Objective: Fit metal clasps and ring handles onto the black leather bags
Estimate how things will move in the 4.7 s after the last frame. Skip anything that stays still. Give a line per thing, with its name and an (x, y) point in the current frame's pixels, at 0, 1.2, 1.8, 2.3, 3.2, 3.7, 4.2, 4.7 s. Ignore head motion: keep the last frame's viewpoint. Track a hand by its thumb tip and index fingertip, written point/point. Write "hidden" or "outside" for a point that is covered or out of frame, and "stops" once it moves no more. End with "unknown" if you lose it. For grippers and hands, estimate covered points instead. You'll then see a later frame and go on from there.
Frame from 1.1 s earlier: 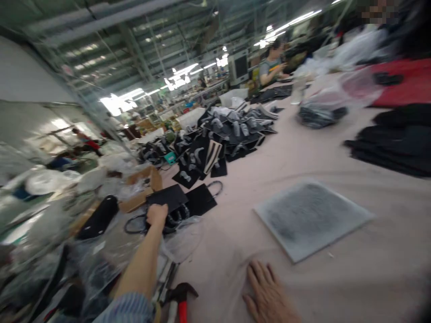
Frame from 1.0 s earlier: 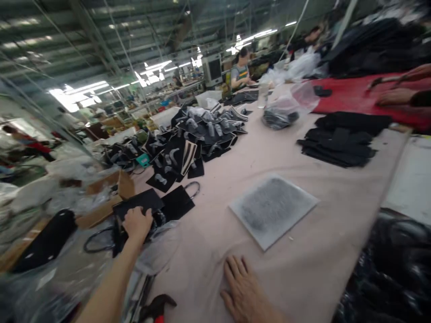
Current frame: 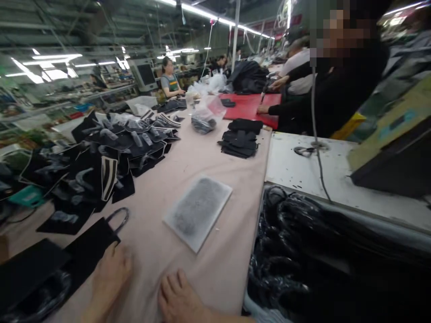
black leather bag panel with ring handles: (28, 271) (28, 271) (121, 312) hidden outside outside outside outside
right hand: outside/(163, 286) (205, 270)/(208, 270) (179, 237)/(180, 232) (178, 312)/(181, 289) outside/(212, 317) outside/(211, 318) (200, 279)/(200, 259) (226, 252)/(225, 240)

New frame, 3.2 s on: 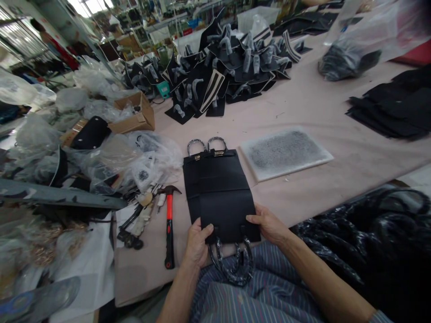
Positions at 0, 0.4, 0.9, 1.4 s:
black leather bag panel with ring handles: (222, 193) (222, 200) (228, 205) (252, 205)
black leather bag panel with ring handles: (193, 190) (193, 190) (193, 190) (205, 199)
left hand: (215, 226)/(212, 215) (214, 234)/(211, 224) (211, 237)/(210, 241) (195, 189)/(194, 192)
right hand: (247, 220)/(238, 205) (243, 209)/(237, 205) (242, 180)/(242, 172) (264, 179)/(264, 175)

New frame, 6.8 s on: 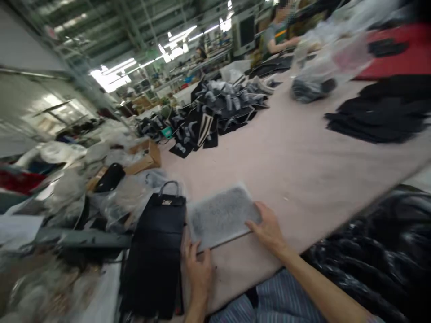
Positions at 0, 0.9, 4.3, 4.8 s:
black leather bag panel with ring handles: (155, 251) (155, 251) (200, 200) (201, 194)
white plastic cutting board: (222, 216) (238, 216) (244, 216) (244, 216)
left hand: (202, 249)/(199, 244) (191, 272)/(189, 260) (147, 245)/(140, 237) (147, 227)/(147, 217)
right hand: (247, 219)/(253, 203) (247, 228)/(250, 205) (206, 205)/(214, 194) (166, 223)/(169, 212)

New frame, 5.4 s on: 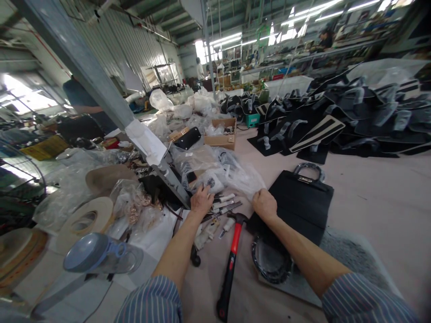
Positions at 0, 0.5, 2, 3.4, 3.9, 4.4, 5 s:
tape-wrapped metal punch tool: (226, 204) (226, 204) (224, 206) hidden hidden (220, 233) (224, 236)
left hand: (212, 194)/(210, 187) (213, 191)/(211, 185) (217, 207)/(217, 207) unknown

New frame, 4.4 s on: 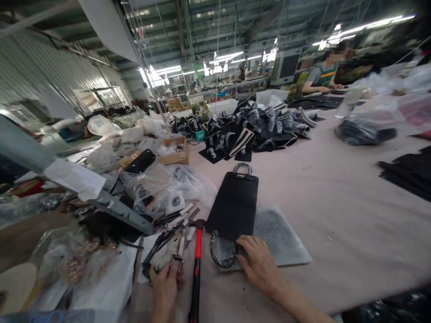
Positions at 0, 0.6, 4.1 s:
black leather bag panel with ring handles: (234, 206) (234, 206) (276, 251)
tape-wrapped metal punch tool: (181, 246) (185, 248) (241, 232)
left hand: (179, 259)/(179, 266) (185, 267)/(186, 265) (214, 239)/(212, 234)
right hand: (242, 254)/(236, 244) (245, 264)/(237, 260) (305, 277)/(304, 262)

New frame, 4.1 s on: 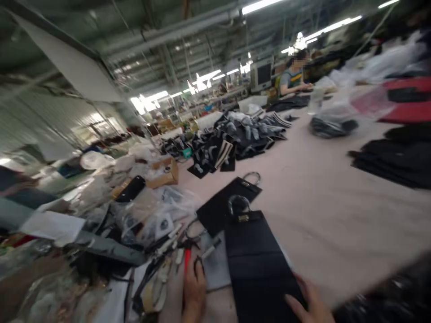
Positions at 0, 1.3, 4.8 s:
black leather bag panel with ring handles: (257, 265) (252, 255) (284, 248)
left hand: (199, 261)/(199, 256) (242, 317)/(241, 306) outside/(249, 313)

